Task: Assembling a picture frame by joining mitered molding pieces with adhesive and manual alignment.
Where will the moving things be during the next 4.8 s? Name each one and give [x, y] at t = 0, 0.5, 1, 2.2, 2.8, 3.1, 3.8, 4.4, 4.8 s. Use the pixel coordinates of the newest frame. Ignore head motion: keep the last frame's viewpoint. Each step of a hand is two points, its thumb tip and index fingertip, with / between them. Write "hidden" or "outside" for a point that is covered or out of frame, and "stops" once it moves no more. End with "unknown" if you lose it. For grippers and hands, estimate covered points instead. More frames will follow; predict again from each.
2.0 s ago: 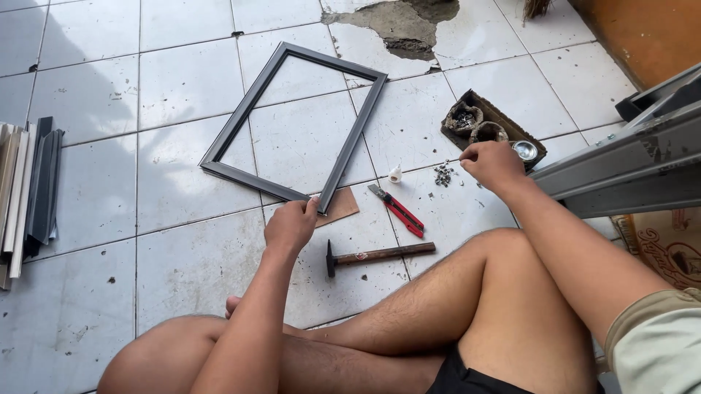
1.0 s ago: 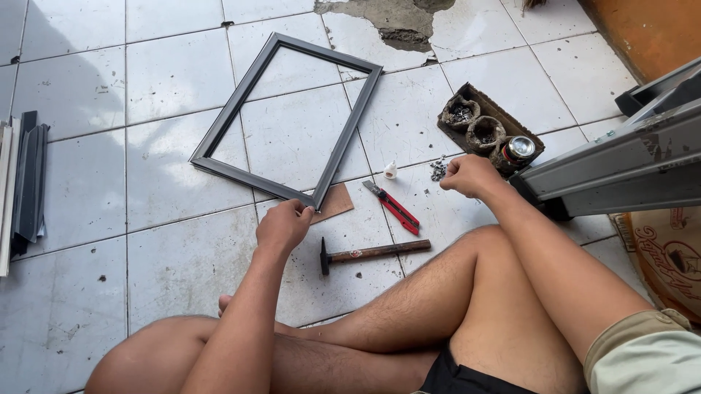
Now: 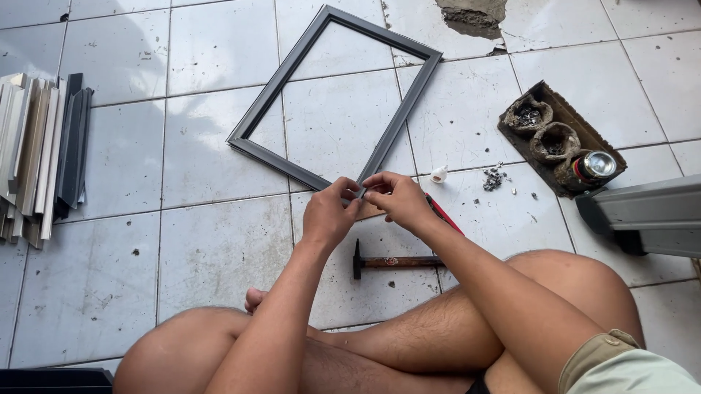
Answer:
small wooden-handled hammer: [398, 262] [398, 262] [398, 262] [398, 262] [398, 262] [398, 262] [418, 260] [404, 222] [400, 214]
left hand: [356, 203]/[356, 191] [359, 199]/[365, 189] [364, 200]/[365, 188] [345, 235]/[356, 212] [344, 236]/[357, 214] [343, 239]/[355, 213] [334, 237]/[339, 237] [346, 236]/[353, 210] [344, 239]/[355, 212]
right hand: [370, 199]/[365, 186] [364, 192]/[364, 183] [367, 191]/[365, 181] [363, 199]/[353, 187] [360, 199]/[354, 184] [361, 199]/[355, 183] [395, 279]/[390, 269] [379, 213]/[366, 196] [376, 208]/[361, 183]

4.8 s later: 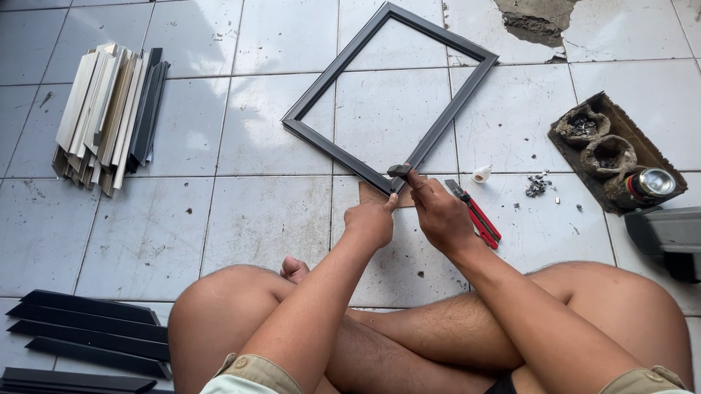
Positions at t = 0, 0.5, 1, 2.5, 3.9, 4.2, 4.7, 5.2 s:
gray assembled picture frame: [390, 94] [390, 94] [390, 94] [388, 99] [373, 121] [349, 114] [348, 113] [359, 110]
small wooden-handled hammer: [436, 206] [436, 208] [438, 217] [440, 231] [430, 255] stops
left hand: [378, 222]/[391, 198] [376, 221]/[392, 197] [374, 223]/[391, 201] [385, 205]/[392, 184] [375, 147]/[388, 151] [324, 142]/[323, 142] [367, 170]/[362, 171] [426, 177]/[403, 152]
right hand: [416, 193]/[405, 167] [414, 193]/[402, 168] [413, 199]/[400, 179] [422, 235]/[427, 237] [396, 185]/[390, 181] [430, 175]/[412, 193] [403, 182]/[400, 187] [394, 190]/[390, 181]

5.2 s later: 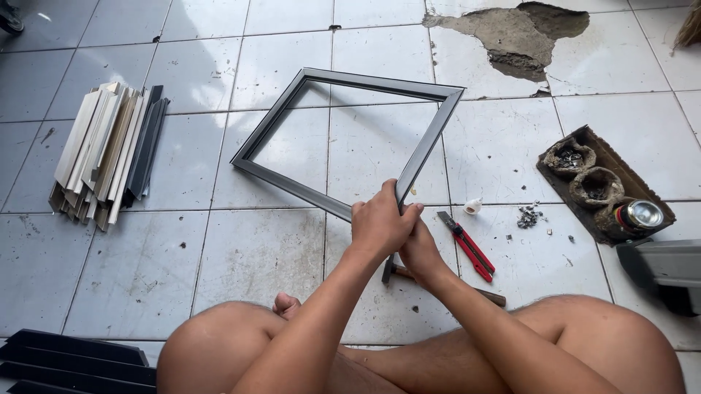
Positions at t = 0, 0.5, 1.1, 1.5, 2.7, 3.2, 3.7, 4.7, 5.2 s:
gray assembled picture frame: [350, 144] [277, 80] [369, 162] [105, 367] outside outside outside outside outside
left hand: [417, 208]/[395, 183] [264, 168]/[285, 154] [271, 216]/[299, 205] outside unknown
right hand: [386, 221]/[383, 212] [416, 194]/[390, 188] [425, 190]/[417, 186] [210, 348]/[207, 338] outside outside outside outside outside

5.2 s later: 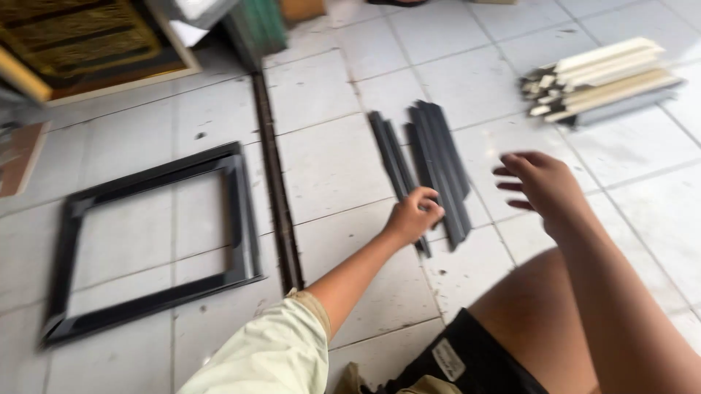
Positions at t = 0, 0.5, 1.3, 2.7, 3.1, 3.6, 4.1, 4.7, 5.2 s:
brown rectangular pad: outside outside outside outside [684, 360] outside outside stops
long dark mitered molding strip: hidden [450, 165] [458, 128] outside outside [689, 259] outside outside outside
long dark mitered molding strip: hidden [437, 167] [448, 131] outside outside [677, 265] outside outside outside
short dark mitered molding strip: hidden hidden [439, 164] outside outside [681, 265] outside stops
left hand: [438, 212]/[434, 198] [440, 183]/[419, 181] [445, 159]/[424, 170] outside outside outside/[649, 304] outside outside outside
right hand: [511, 159]/[503, 161] [442, 215]/[467, 202] [453, 198]/[467, 186] outside outside outside outside outside outside

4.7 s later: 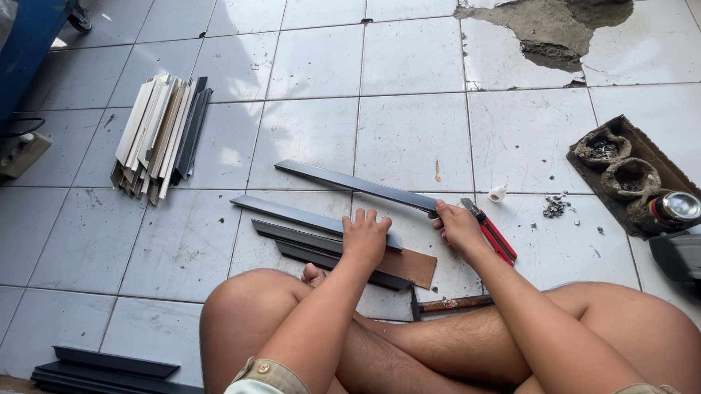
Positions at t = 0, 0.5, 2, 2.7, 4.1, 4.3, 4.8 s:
long dark mitered molding strip: [359, 187] [342, 191] [333, 183] [330, 178] [321, 192] [323, 190] [327, 190]
long dark mitered molding strip: [312, 221] [299, 223] [313, 247] stops
short dark mitered molding strip: [307, 238] [307, 238] [434, 150] [436, 157] [431, 144] stops
left hand: [374, 240]/[383, 226] [369, 228]/[369, 210] [392, 198]/[379, 181] [384, 211]/[385, 186] [411, 203]/[406, 203] [409, 198]/[403, 201] [384, 193]/[383, 194]
right hand: [440, 203]/[433, 219] [428, 216]/[427, 217] [433, 208]/[430, 201] [438, 208]/[447, 197] [429, 178]/[409, 191] [419, 187]/[407, 188] [415, 201]/[413, 185]

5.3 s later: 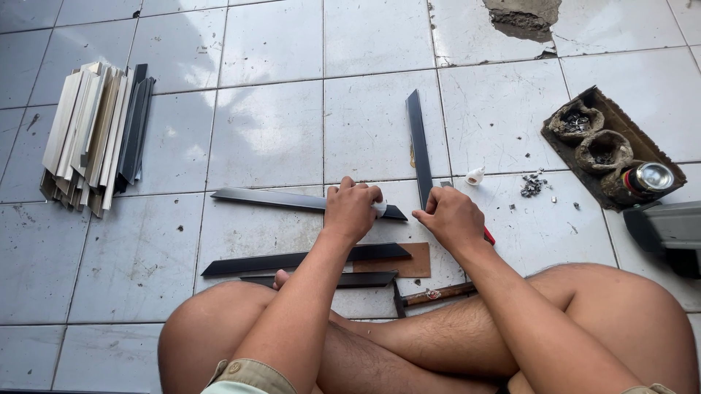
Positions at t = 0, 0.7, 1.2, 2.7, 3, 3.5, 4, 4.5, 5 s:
short dark mitered molding strip: [419, 151] [396, 165] [391, 166] [399, 155] [407, 149] stops
left hand: [371, 210]/[375, 202] [398, 197]/[393, 194] [393, 199]/[385, 194] [387, 180]/[383, 176] [415, 220]/[412, 216] [387, 227]/[389, 212] stops
right hand: [420, 213]/[430, 215] [392, 211]/[394, 213] [402, 213]/[402, 203] [415, 194]/[410, 206] [422, 196]/[426, 204] [408, 211]/[413, 211] [410, 210]/[413, 225] [410, 209]/[415, 222] [438, 209]/[443, 224]

